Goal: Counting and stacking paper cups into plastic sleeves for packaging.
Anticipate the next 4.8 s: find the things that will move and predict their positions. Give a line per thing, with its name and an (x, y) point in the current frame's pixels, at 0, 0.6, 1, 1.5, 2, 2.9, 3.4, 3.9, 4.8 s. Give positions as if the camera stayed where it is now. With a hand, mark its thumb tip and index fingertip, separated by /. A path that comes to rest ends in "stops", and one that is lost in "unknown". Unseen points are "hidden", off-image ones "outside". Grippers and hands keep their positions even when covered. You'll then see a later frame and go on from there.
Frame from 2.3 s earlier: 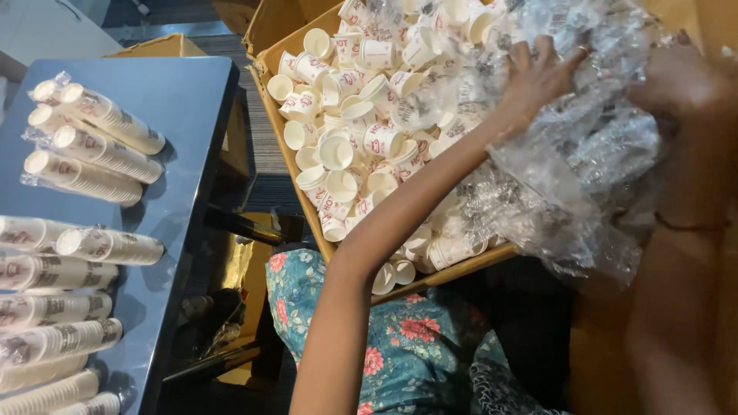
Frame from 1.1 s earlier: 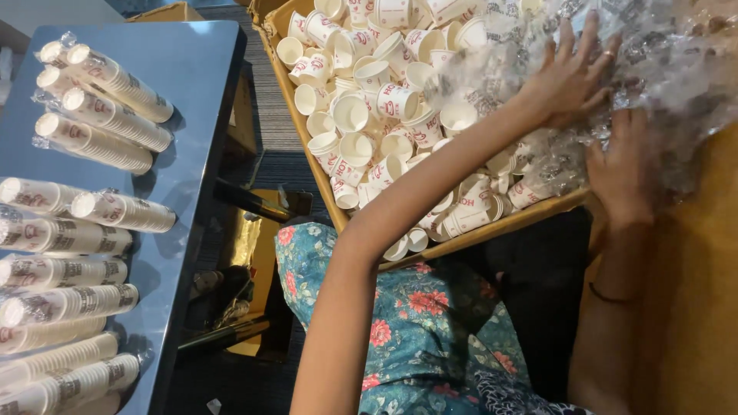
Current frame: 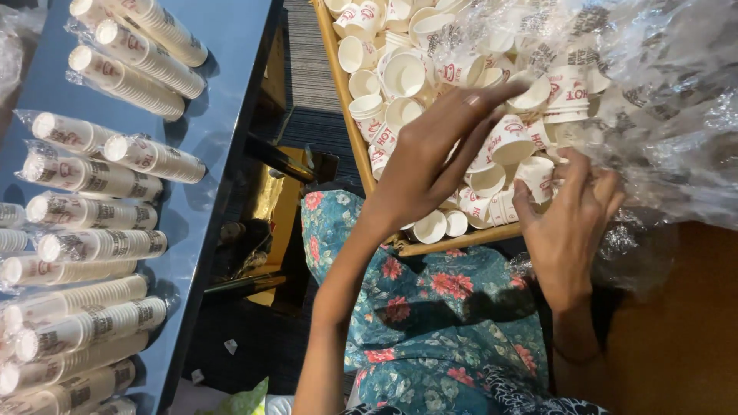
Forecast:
tall stack of white paper cups: hidden (437, 267) (405, 252) (426, 245) (411, 243) (419, 241) (416, 238) (422, 238) (425, 240)
white paper cup with red print: hidden (509, 181) (517, 184) (468, 234) hidden hidden hidden hidden hidden
left hand: (492, 119)/(513, 85) (465, 297)/(463, 255) (438, 278)/(419, 228) (445, 262)/(429, 223) (439, 259)/(416, 220) (437, 254)/(422, 213) (437, 242)/(430, 208) (444, 242)/(433, 207) (445, 243)/(436, 207)
right hand: (515, 184)/(564, 151) (470, 268)/(470, 241) (497, 193)/(521, 166) (471, 238)/(465, 210) (448, 229)/(432, 182) (472, 241)/(475, 227) (463, 193)/(457, 156) (458, 159)/(479, 127) (484, 167)/(508, 137)

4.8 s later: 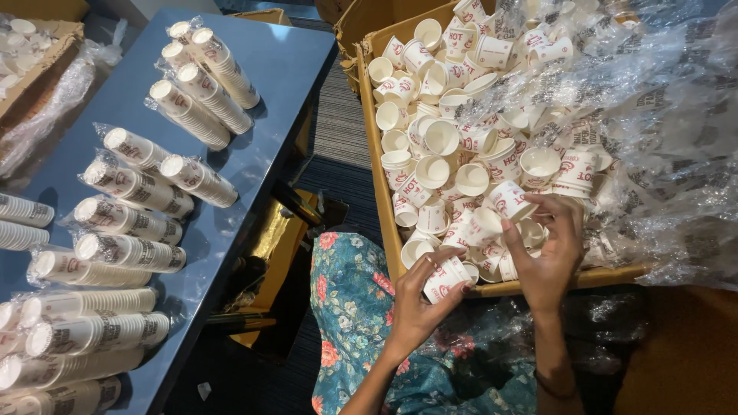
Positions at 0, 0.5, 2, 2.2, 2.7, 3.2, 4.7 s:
tall stack of white paper cups: (446, 280) (447, 282) (451, 285) (449, 285) (455, 296) (452, 290) (410, 296)
white paper cup with red print: (511, 201) (460, 274) hidden hidden hidden hidden hidden
white paper cup with red print: hidden hidden (498, 254) (520, 261) hidden hidden hidden
left hand: (466, 285)/(459, 251) (464, 291)/(457, 251) (474, 291)/(460, 259) (471, 293)/(461, 260) (472, 306)/(471, 265) (470, 293)/(469, 263) (426, 297)/(409, 258)
right hand: (505, 221)/(528, 198) (471, 287)/(469, 254) (525, 259)/(518, 240) (543, 253)/(533, 238) (489, 272)/(498, 244) (470, 242)/(481, 213) (482, 282)/(475, 261)

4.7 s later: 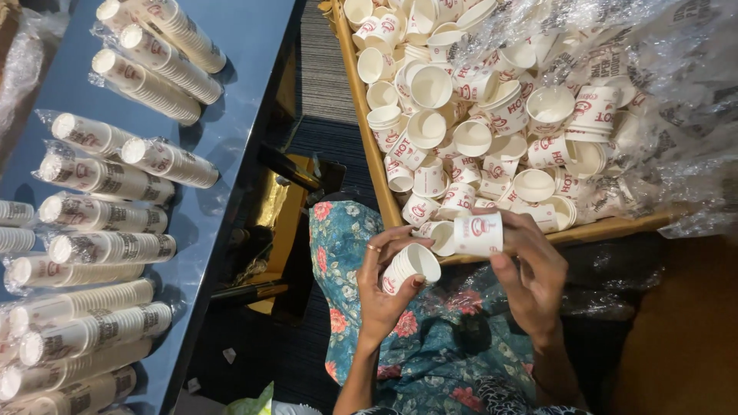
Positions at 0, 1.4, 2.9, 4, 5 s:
tall stack of white paper cups: (409, 270) (435, 279) (419, 283) (431, 288) (452, 276)
left hand: (426, 271)/(407, 229) (466, 296)/(435, 230) (438, 296)/(434, 251) (451, 306)/(443, 250) (470, 285)/(444, 216)
right hand: (487, 251)/(478, 228) (484, 269)/(473, 256) (488, 209)/(474, 191) (480, 257)/(469, 253) (494, 260)/(485, 243)

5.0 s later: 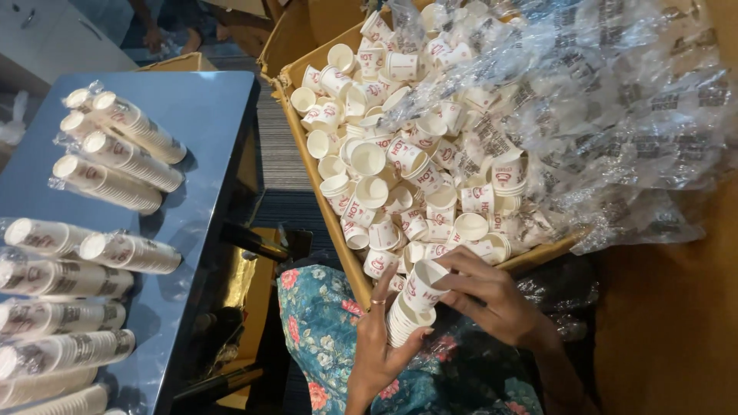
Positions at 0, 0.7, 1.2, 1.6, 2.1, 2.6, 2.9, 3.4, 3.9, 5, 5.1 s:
tall stack of white paper cups: (409, 319) (410, 319) (413, 320) (417, 321) (412, 322) (414, 323) (422, 326) (425, 330) (424, 264) stops
white paper cup with red print: hidden hidden (447, 207) (424, 306) hidden hidden hidden hidden hidden hidden hidden
white paper cup with red print: hidden hidden hidden hidden hidden (447, 237) (476, 290) hidden hidden hidden hidden
left hand: (426, 324)/(393, 264) (426, 323)/(413, 283) (429, 326)/(414, 281) (431, 333)/(406, 271) (429, 332)/(411, 286) (432, 332)/(413, 281) (438, 341)/(418, 280) (446, 347)/(410, 278) (443, 282)/(416, 236) (436, 278)/(413, 243) (437, 279)/(413, 244)
right hand: (443, 296)/(433, 282) (420, 214)/(411, 175) (435, 218)/(444, 198) (440, 326)/(435, 315) (436, 257)/(435, 228) (441, 241)/(442, 221) (474, 296)/(479, 264) (436, 344)/(411, 281) (484, 216)/(498, 193) (448, 274)/(442, 238) (447, 268)/(443, 231)

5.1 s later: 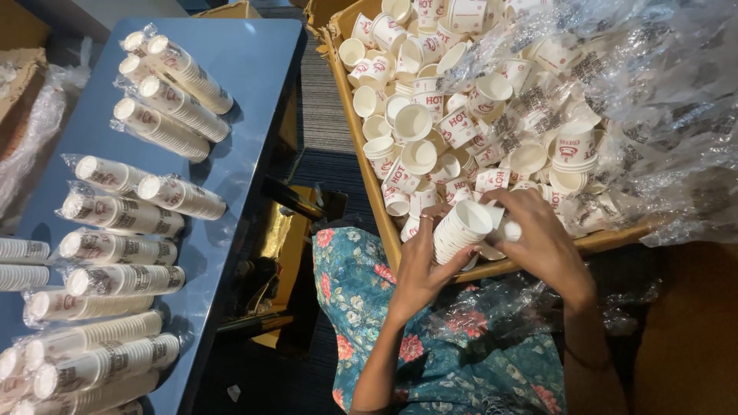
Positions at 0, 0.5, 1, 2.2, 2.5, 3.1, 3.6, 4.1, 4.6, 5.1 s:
tall stack of white paper cups: (461, 232) (469, 244) (470, 242) (471, 243) (472, 244) (479, 248) (453, 226) (462, 231) (483, 238) (470, 232)
short stack of white paper cups: (573, 150) (573, 150) hidden (509, 221) (505, 232) hidden hidden hidden hidden hidden
white paper cup with red print: hidden hidden hidden hidden hidden hidden hidden (495, 193) (502, 219) hidden
left hand: (475, 247)/(453, 209) (486, 270)/(467, 222) (484, 266)/(463, 218) (484, 266)/(466, 217) (484, 268)/(465, 218) (487, 275)/(474, 215) (463, 249)/(432, 202) (474, 253)/(448, 200) (487, 262)/(484, 207) (484, 253)/(463, 189)
right hand: (487, 238)/(488, 198) (487, 237)/(483, 194) (533, 185)/(550, 147) (512, 239)/(542, 194) (507, 253)/(523, 206) (492, 265)/(504, 219) (447, 187)/(437, 164) (522, 203)/(514, 190) (511, 239)/(511, 228) (534, 244)/(528, 201)

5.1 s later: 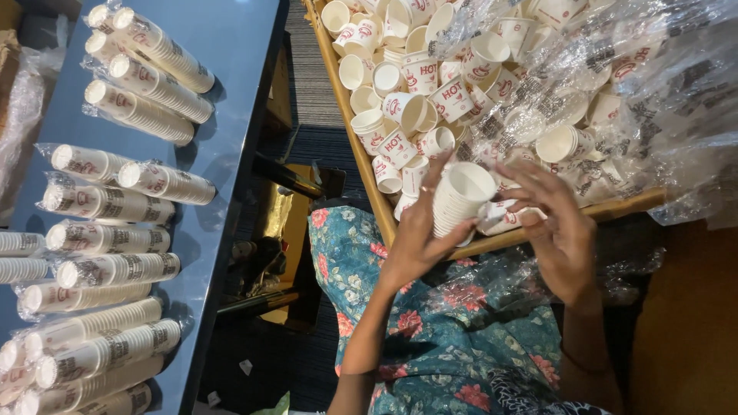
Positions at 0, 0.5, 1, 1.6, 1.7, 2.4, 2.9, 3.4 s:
tall stack of white paper cups: (460, 202) (535, 281) (592, 283) (581, 318) (565, 339) (555, 294) (547, 282) (559, 257)
clear printed plastic sleeve: hidden (493, 133) (496, 133) (524, 162) (527, 168) (526, 165) (539, 169) (547, 215)
left hand: (475, 222)/(453, 157) (523, 329)/(559, 247) (433, 178)/(473, 143) (478, 204)/(483, 191) (480, 212)/(485, 198) (495, 236)/(505, 219) (497, 245)/(506, 226) (527, 305)/(545, 293)
right hand: (525, 210)/(519, 165) (556, 285)/(523, 229) (565, 296)/(570, 254) (570, 278)/(559, 249) (573, 277)/(559, 247) (563, 241)/(541, 218) (553, 279)/(563, 239) (565, 294)/(603, 271)

